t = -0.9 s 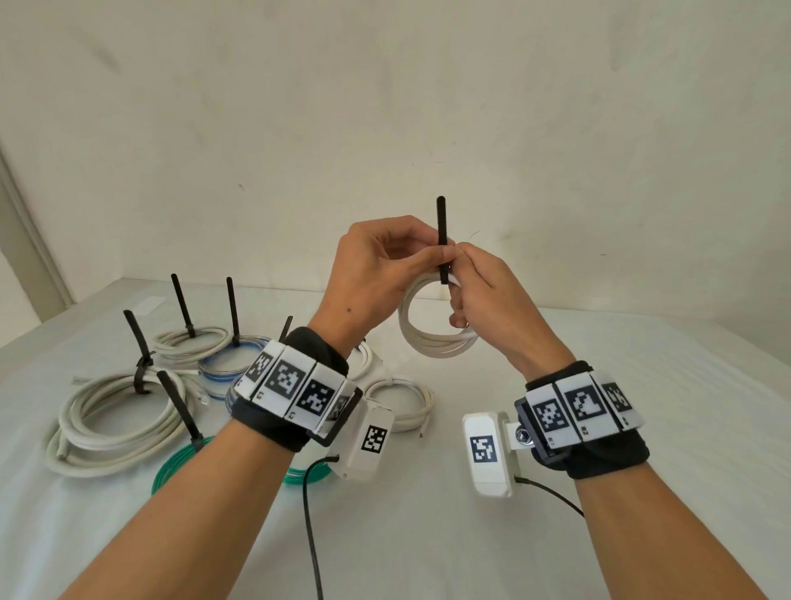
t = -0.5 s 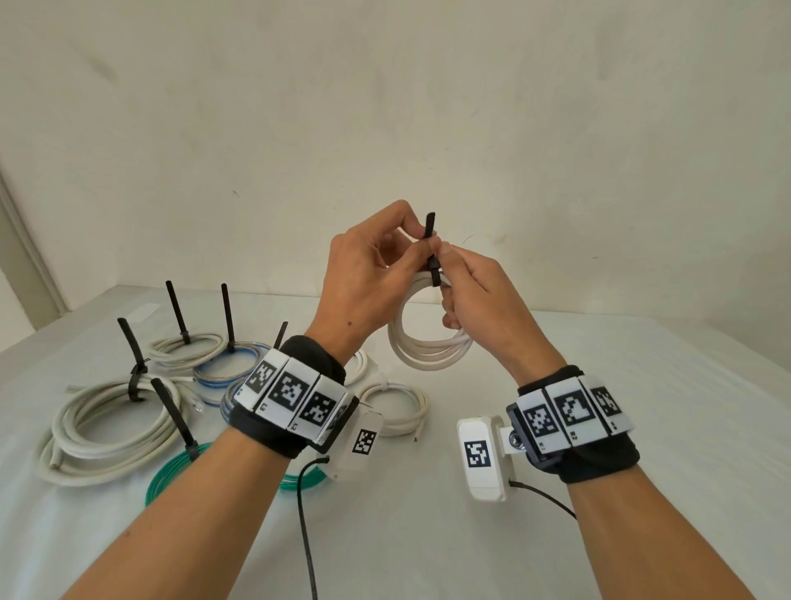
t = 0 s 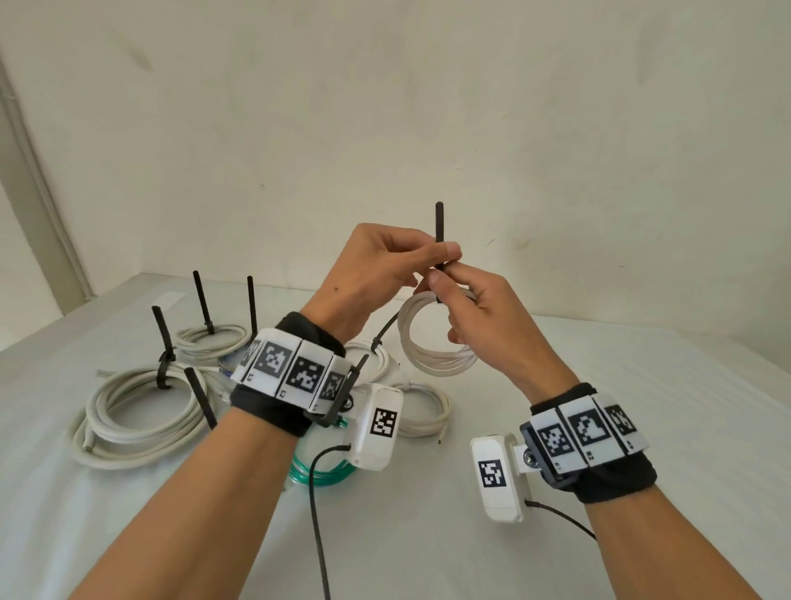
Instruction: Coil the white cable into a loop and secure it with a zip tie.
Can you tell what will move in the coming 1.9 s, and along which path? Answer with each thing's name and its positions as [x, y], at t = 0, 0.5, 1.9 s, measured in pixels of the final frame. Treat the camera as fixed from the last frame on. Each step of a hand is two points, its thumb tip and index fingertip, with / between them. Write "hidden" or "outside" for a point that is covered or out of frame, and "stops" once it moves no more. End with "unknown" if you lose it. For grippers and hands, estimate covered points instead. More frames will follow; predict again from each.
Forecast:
small coiled white cable: [439, 332] [451, 330] [467, 368]
black zip tie: [440, 244] [452, 241] [493, 351]
left hand: [452, 250]/[449, 263] [464, 242]/[462, 249] [437, 293]/[445, 302]
right hand: [436, 271]/[419, 284] [446, 275]/[425, 281] [476, 360]/[491, 370]

